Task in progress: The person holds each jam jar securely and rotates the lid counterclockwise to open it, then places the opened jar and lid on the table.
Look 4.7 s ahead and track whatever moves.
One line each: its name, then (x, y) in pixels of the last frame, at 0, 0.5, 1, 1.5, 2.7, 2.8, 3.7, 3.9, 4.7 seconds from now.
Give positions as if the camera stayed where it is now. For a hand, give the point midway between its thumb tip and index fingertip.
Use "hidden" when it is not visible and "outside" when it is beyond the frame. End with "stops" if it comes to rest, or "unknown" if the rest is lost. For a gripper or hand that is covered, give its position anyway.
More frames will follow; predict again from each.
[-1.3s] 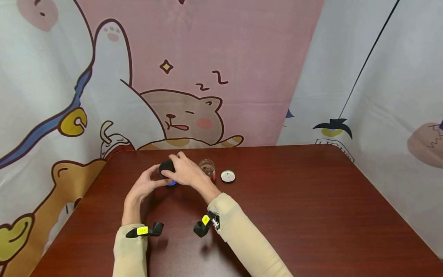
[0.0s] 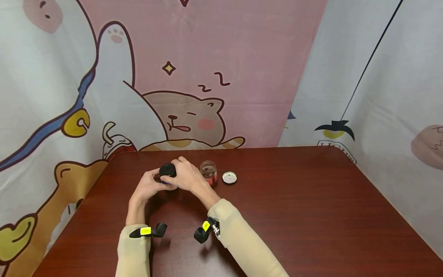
glass jar with blue label: (170, 181) (170, 176) (177, 173) (182, 171) (210, 173) (212, 173) (225, 173) (226, 174) (227, 176)
black jar lid with white inside: (167, 170) (169, 165) (178, 161) (184, 159) (212, 160) (215, 161) (232, 163) stops
left hand: (178, 179) (178, 174) (187, 172) (193, 172) (220, 175) (222, 175) (237, 176) stops
right hand: (171, 172) (170, 166) (178, 163) (184, 162) (213, 162) (215, 162) (230, 164) (232, 165) (234, 167)

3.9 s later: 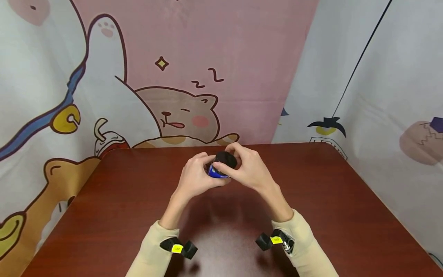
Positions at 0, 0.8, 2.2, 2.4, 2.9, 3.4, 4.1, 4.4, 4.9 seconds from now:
glass jar with blue label: (219, 170) (221, 173) (223, 187) (222, 188) (222, 190) (221, 183) (223, 172) stops
black jar lid with white inside: (226, 160) (227, 162) (227, 169) (226, 170) (224, 171) (225, 164) (231, 161) stops
left hand: (230, 172) (232, 175) (233, 188) (233, 189) (231, 191) (232, 182) (232, 175) stops
right hand: (225, 161) (227, 163) (225, 173) (224, 173) (222, 173) (226, 164) (233, 161) (231, 163) (230, 164)

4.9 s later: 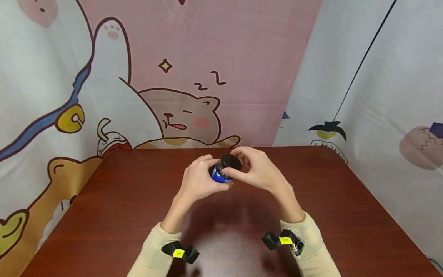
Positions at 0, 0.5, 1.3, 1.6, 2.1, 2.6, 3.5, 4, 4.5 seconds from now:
glass jar with blue label: (223, 173) (224, 176) (225, 184) (225, 186) (224, 186) (223, 184) (216, 181) (210, 182) (206, 183)
black jar lid with white inside: (231, 162) (231, 164) (231, 167) (231, 169) (230, 168) (234, 164) (234, 166) (235, 168) (235, 173)
left hand: (232, 176) (234, 177) (235, 185) (236, 187) (234, 188) (233, 187) (225, 186) (221, 186) (217, 187)
right hand: (232, 166) (232, 167) (232, 172) (232, 173) (232, 172) (234, 167) (237, 169) (238, 173) (238, 178)

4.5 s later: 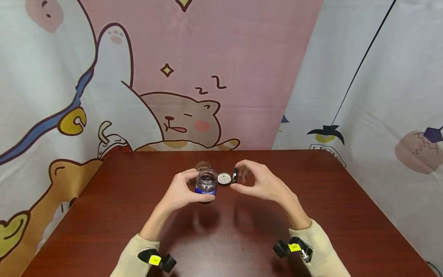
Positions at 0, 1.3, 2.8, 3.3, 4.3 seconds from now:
black jar lid with white inside: (235, 175) (232, 190) (230, 198) (228, 199) (226, 196)
right hand: (238, 180) (236, 191) (235, 200) (234, 203) (233, 198)

